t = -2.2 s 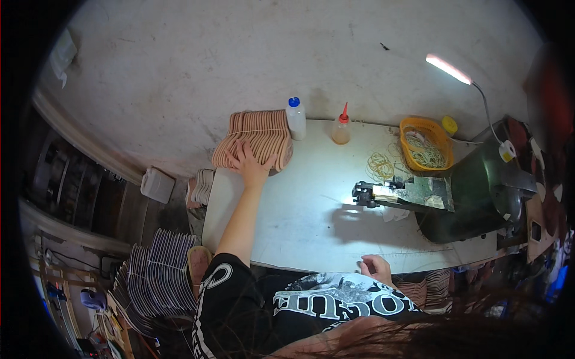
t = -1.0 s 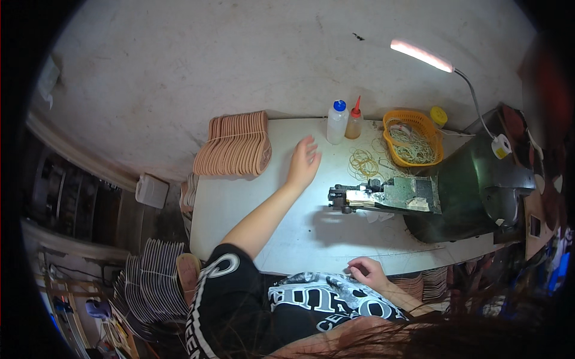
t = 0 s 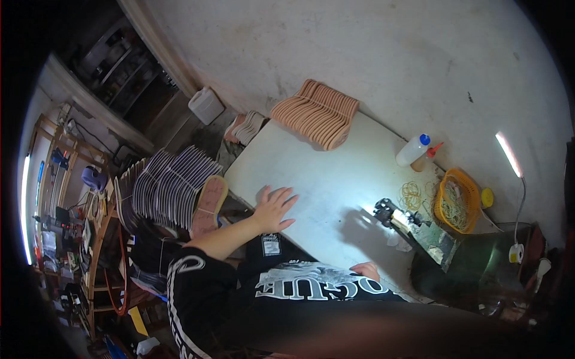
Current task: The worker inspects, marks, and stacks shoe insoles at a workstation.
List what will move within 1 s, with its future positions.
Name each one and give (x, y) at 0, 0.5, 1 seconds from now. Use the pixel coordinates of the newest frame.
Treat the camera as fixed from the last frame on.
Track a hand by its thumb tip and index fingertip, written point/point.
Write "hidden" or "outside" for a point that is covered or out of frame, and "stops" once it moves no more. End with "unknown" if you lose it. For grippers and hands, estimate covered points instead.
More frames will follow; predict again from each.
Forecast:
left hand: (292, 221)/(296, 198) (300, 225)/(312, 208) (303, 222)/(314, 204)

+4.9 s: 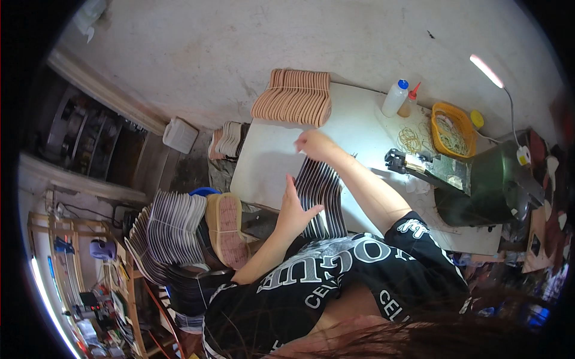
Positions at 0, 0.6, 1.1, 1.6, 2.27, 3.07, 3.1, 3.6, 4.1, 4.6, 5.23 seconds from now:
bundle of white-edged pink insoles: (319, 196) (316, 188) (309, 186) (319, 188) (308, 168) stops
thin rubber band: (300, 151) (324, 136) hidden hidden hidden hidden hidden hidden hidden hidden hidden
pink insole with white edging: hidden hidden hidden hidden (341, 175) (376, 168) (376, 168) (385, 170) (397, 167) (396, 162) (393, 160)
left hand: (320, 209)/(286, 176) (346, 214)/(336, 205) (340, 204)/(328, 200) (297, 187)/(285, 177) (321, 157)/(319, 147) (387, 167)/(380, 154) (388, 166)/(380, 154) (395, 146)/(393, 144) (406, 143)/(403, 140) (403, 137)/(397, 135) (393, 162)/(395, 152)
right hand: (296, 145)/(300, 149) (322, 132)/(322, 139) (348, 109)/(348, 109) (345, 200)/(337, 204) (370, 198)/(363, 196) (376, 187)/(372, 192) (377, 186)/(371, 191) (393, 191)/(385, 191) (407, 186)/(398, 185) (391, 199)/(383, 199) (396, 179)/(387, 180)

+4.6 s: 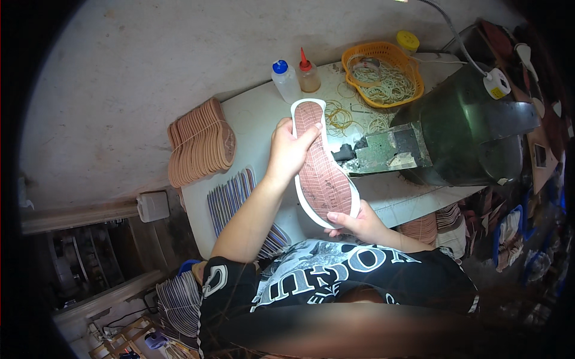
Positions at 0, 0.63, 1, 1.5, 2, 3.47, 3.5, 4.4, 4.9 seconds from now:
pink insole with white edging: (319, 165) (311, 171) (304, 167) (289, 188) (332, 203) (319, 163) (318, 164) (285, 197) (340, 207)
left hand: (316, 127)/(310, 125) (310, 176)/(311, 155) (307, 166)/(300, 152) (307, 178)/(296, 176) (326, 179)/(319, 205) (319, 157)/(321, 130) (320, 166)/(321, 145) (317, 170)/(301, 175) (325, 165)/(313, 191)
right hand: (330, 216)/(324, 215) (323, 195)/(314, 197) (322, 192)/(309, 194) (326, 183)/(314, 191) (332, 204)/(326, 197) (327, 183)/(314, 196) (327, 181)/(314, 194) (331, 172)/(318, 182) (337, 225)/(329, 213)

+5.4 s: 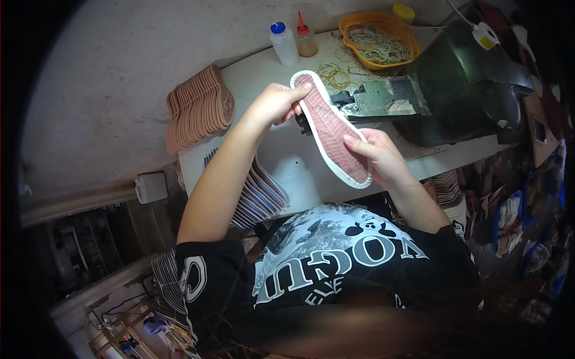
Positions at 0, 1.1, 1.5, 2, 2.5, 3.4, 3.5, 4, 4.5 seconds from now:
pink insole with white edging: (332, 130) (280, 166) (282, 165) (288, 151) (321, 152) (284, 158) (290, 160) stops
pink insole with white edging: hidden hidden hidden hidden hidden hidden hidden (276, 164) (303, 163)
left hand: (311, 84)/(298, 111) (284, 143)/(293, 148) (289, 142)/(298, 141) (298, 134)/(299, 138) (309, 106)/(297, 110) (244, 164)/(219, 156) (258, 174)/(231, 160) (254, 168)/(228, 156) (289, 154)/(294, 138)
right hand: (347, 139)/(337, 142) (309, 160)/(312, 154) (311, 166)/(316, 156) (314, 147)/(324, 146) (350, 182)/(336, 173) (315, 176)/(327, 169) (294, 180)/(306, 175) (294, 182)/(294, 179) (313, 175)/(299, 175)

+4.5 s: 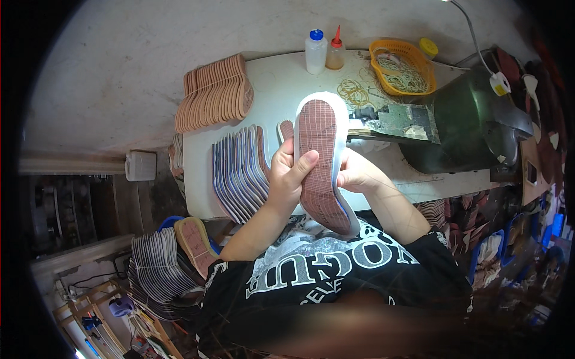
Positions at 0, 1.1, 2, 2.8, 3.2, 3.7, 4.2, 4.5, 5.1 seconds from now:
pink insole with white edging: (323, 164) (327, 131) (337, 129) (327, 120) (313, 121) (327, 161) (338, 148) (339, 139) (335, 113)
left hand: (313, 153)/(317, 140) (345, 138)/(333, 119) (336, 96)/(330, 98) (332, 120)/(329, 104) (330, 122)/(317, 115) (338, 124)/(327, 143) (340, 121)/(323, 130) (331, 111)/(318, 124) (338, 88)/(329, 60)
right hand: (331, 178)/(314, 176) (335, 167)/(331, 166) (341, 176)/(330, 171) (341, 134)/(323, 138) (349, 128)/(330, 136) (338, 159)/(331, 162) (349, 143)/(339, 146) (341, 190)/(333, 191) (336, 142)/(326, 143)

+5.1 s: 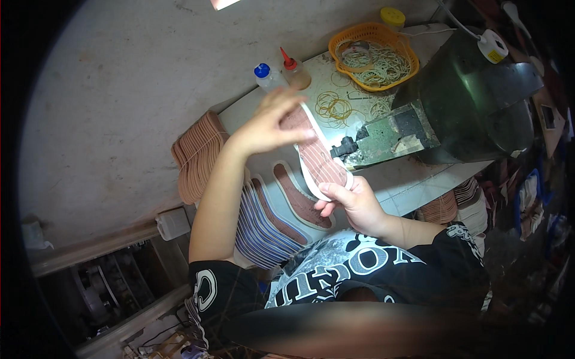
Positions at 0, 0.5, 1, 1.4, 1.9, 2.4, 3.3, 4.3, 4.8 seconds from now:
pink insole with white edging: (314, 153) (311, 168) (301, 207) (348, 197) (336, 176) (288, 200) (301, 207) (288, 202) (278, 197)
pink insole with white edging: hidden hidden hidden hidden hidden hidden hidden (289, 227) (311, 190)
left hand: (307, 123)/(289, 89) (315, 165)/(302, 152) (322, 172)/(318, 182) (330, 164)/(322, 193) (317, 137)/(304, 163) (273, 192)/(291, 183) (271, 222)/(250, 211) (271, 220)/(269, 199) (324, 202)/(304, 191)
right hand: (324, 187)/(316, 187) (329, 177)/(317, 177) (336, 168)/(325, 179) (355, 217)/(348, 208) (353, 184)/(342, 184) (312, 214)/(322, 204) (308, 212)/(305, 203) (325, 240)/(317, 236) (334, 217)/(337, 214)

